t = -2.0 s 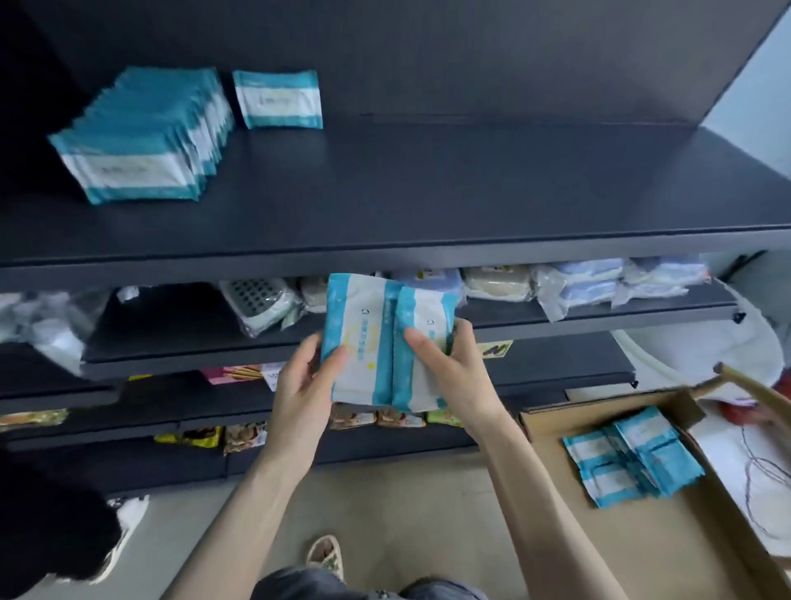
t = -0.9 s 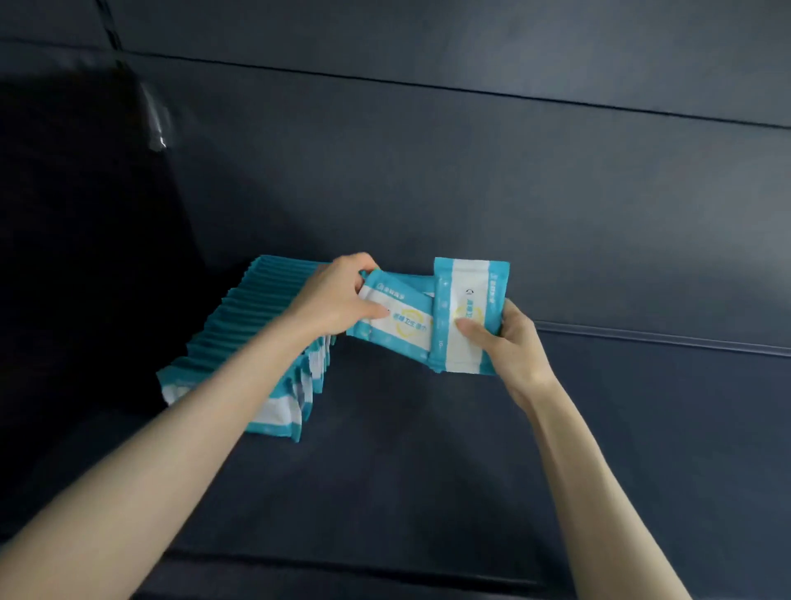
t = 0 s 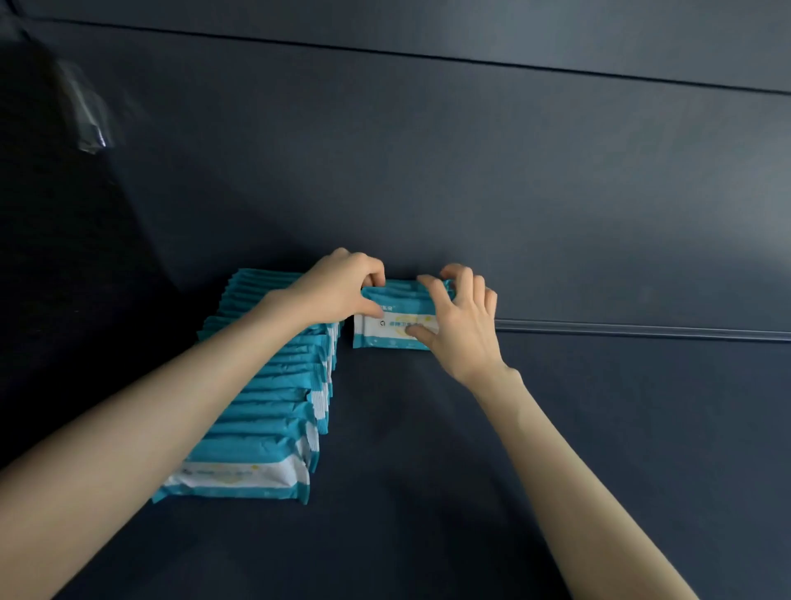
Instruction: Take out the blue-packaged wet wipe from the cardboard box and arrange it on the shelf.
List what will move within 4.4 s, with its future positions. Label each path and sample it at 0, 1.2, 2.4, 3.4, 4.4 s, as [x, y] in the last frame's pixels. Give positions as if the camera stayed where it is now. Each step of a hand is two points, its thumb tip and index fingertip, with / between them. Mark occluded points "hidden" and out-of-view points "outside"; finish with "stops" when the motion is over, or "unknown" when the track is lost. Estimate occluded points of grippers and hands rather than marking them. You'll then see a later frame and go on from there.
left hand: [386, 314]/[382, 288] [517, 377]/[516, 323] outside outside outside
right hand: [412, 330]/[426, 280] [571, 408]/[586, 375] outside outside outside

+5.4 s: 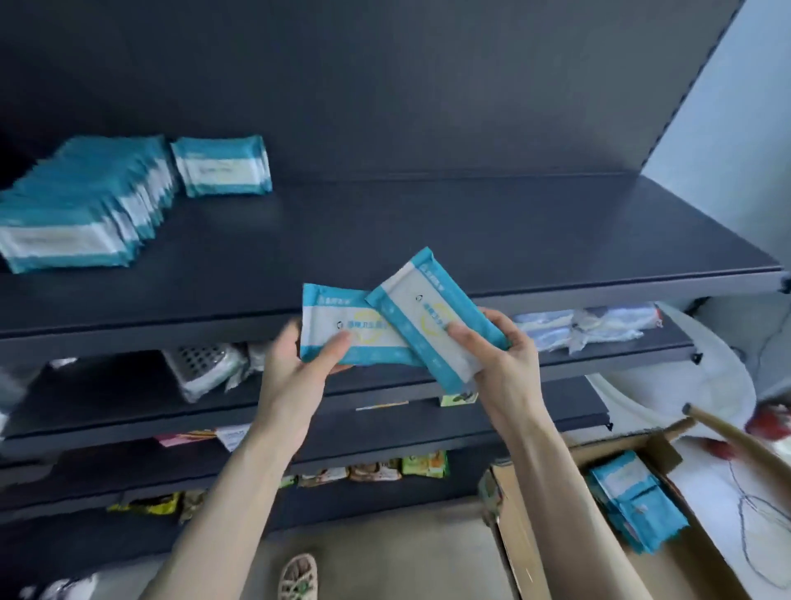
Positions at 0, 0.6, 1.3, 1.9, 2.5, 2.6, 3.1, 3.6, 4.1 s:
teal and white wet wipe pack: [356, 328] [190, 184] [168, 171] hidden hidden hidden hidden hidden hidden
teal and white wet wipe pack: [436, 319] [248, 176] [218, 168] [212, 174] [211, 173] [211, 173] [206, 170] [206, 170] hidden
left hand: [351, 333]/[342, 318] [196, 193]/[195, 154] [203, 171]/[205, 151] [205, 168]/[209, 148] [198, 171]/[198, 126] [198, 169]/[199, 128] [208, 135]/[207, 100] [363, 289]/[369, 264] outside/[561, 599]
right hand: [445, 326]/[456, 315] [265, 174]/[270, 171] [226, 166]/[228, 146] [235, 178]/[252, 151] [234, 181]/[240, 129] [235, 180]/[240, 129] [244, 145]/[259, 123] [424, 332]/[436, 312] outside

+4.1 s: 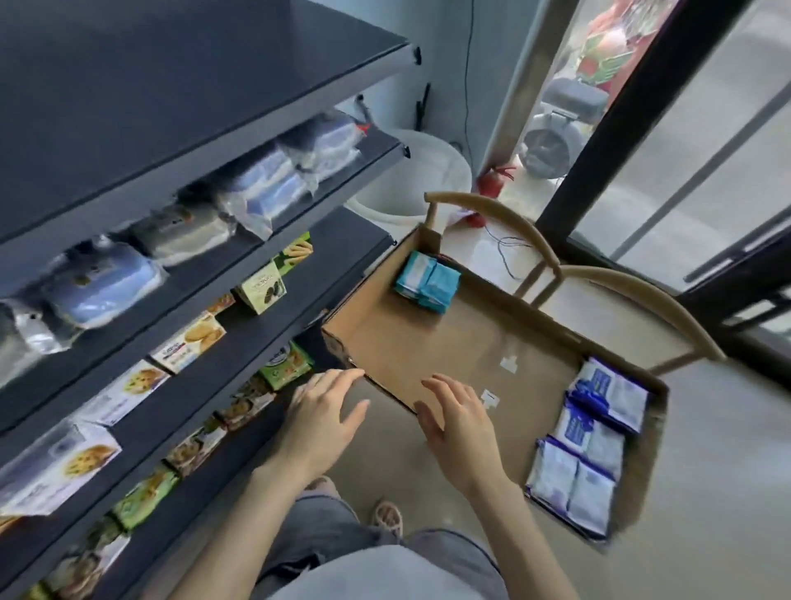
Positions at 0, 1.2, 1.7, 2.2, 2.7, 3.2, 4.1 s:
teal and white wet wipe pack: [415, 273] [415, 273] [417, 272] [416, 267] [406, 270] [383, 317] outside
teal and white wet wipe pack: [440, 285] [440, 285] [442, 284] [446, 280] [430, 280] [417, 317] outside
left hand: [367, 392]/[364, 364] [411, 265]/[412, 261] [417, 274]/[402, 268] [415, 267]/[411, 269] [405, 272]/[408, 268] [381, 319]/[385, 315] outside
right hand: [417, 407]/[421, 387] [438, 273]/[442, 273] [435, 280]/[454, 283] [443, 273]/[448, 277] [436, 269]/[423, 269] [403, 313]/[418, 308] outside

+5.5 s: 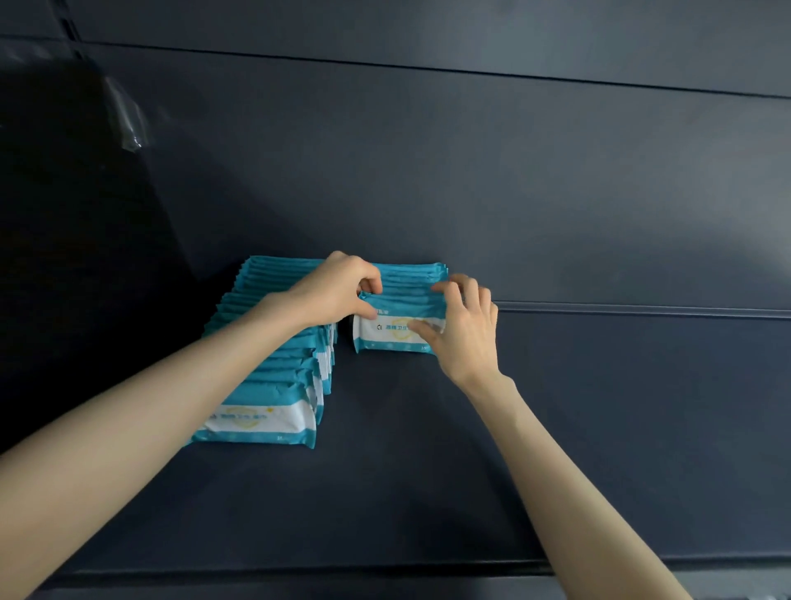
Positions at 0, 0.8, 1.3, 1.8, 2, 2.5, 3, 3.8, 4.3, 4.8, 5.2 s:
left hand: [377, 313]/[378, 291] [375, 308]/[380, 267] [398, 289]/[397, 258] [774, 577]/[737, 510] outside outside outside outside outside outside outside
right hand: [412, 319]/[436, 286] [408, 328]/[419, 269] [439, 304]/[451, 265] outside outside outside outside outside outside outside outside

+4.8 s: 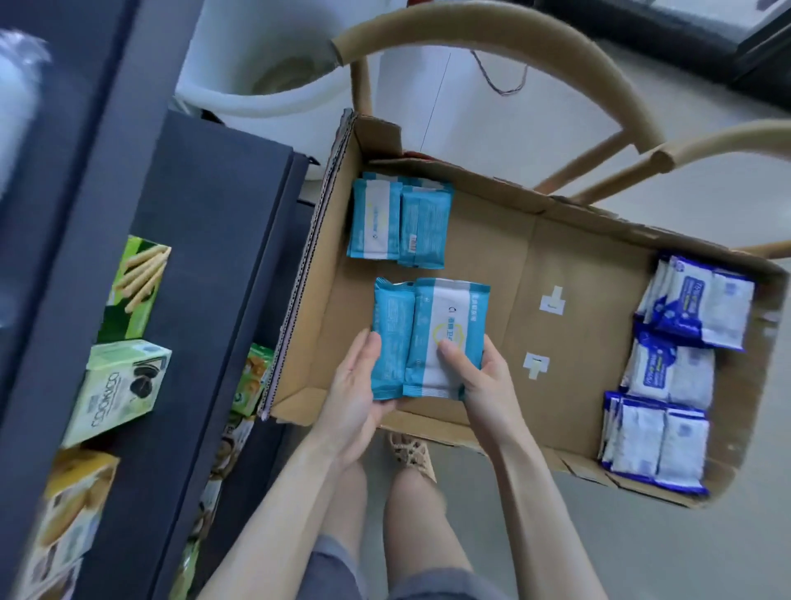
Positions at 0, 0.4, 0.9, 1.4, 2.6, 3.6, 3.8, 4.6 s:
teal and white wet wipe pack: [394, 338] [404, 575] hidden hidden hidden hidden hidden hidden
teal and white wet wipe pack: [447, 338] [475, 507] outside hidden hidden hidden hidden hidden
left hand: [378, 334]/[399, 323] [418, 599]/[426, 537] unknown
right hand: [441, 342]/[440, 331] [470, 545]/[460, 505] unknown

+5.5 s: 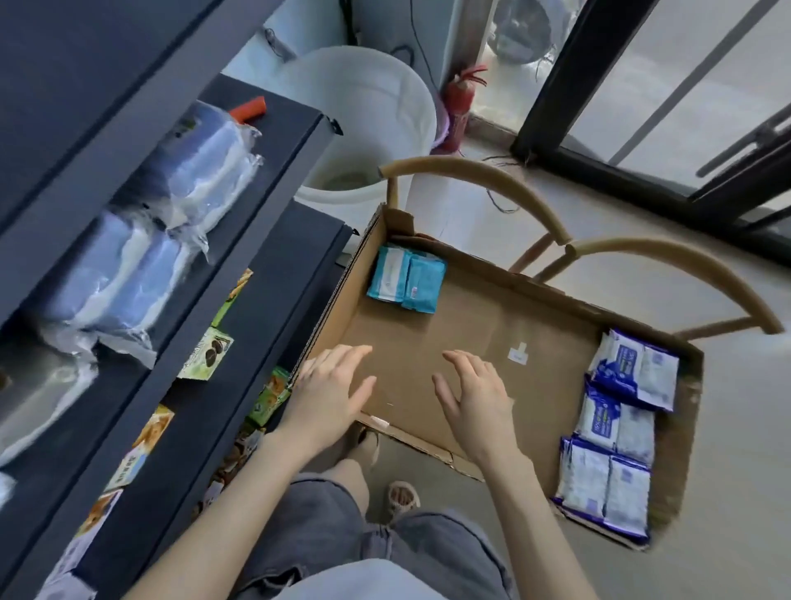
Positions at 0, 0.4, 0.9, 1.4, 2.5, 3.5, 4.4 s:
teal and white wet wipe pack: [391, 273] [391, 273] [392, 270] [393, 272] [348, 464] hidden hidden
teal and white wet wipe pack: [424, 283] [424, 283] [424, 279] [426, 285] [411, 448] hidden hidden
left hand: [373, 370]/[371, 339] [387, 289]/[385, 277] [393, 282]/[372, 269] [389, 277]/[385, 276] [346, 468]/[351, 466] unknown
right hand: [438, 374]/[444, 353] [422, 294]/[430, 285] [419, 285]/[439, 278] [424, 283]/[427, 284] [384, 460]/[413, 418] unknown

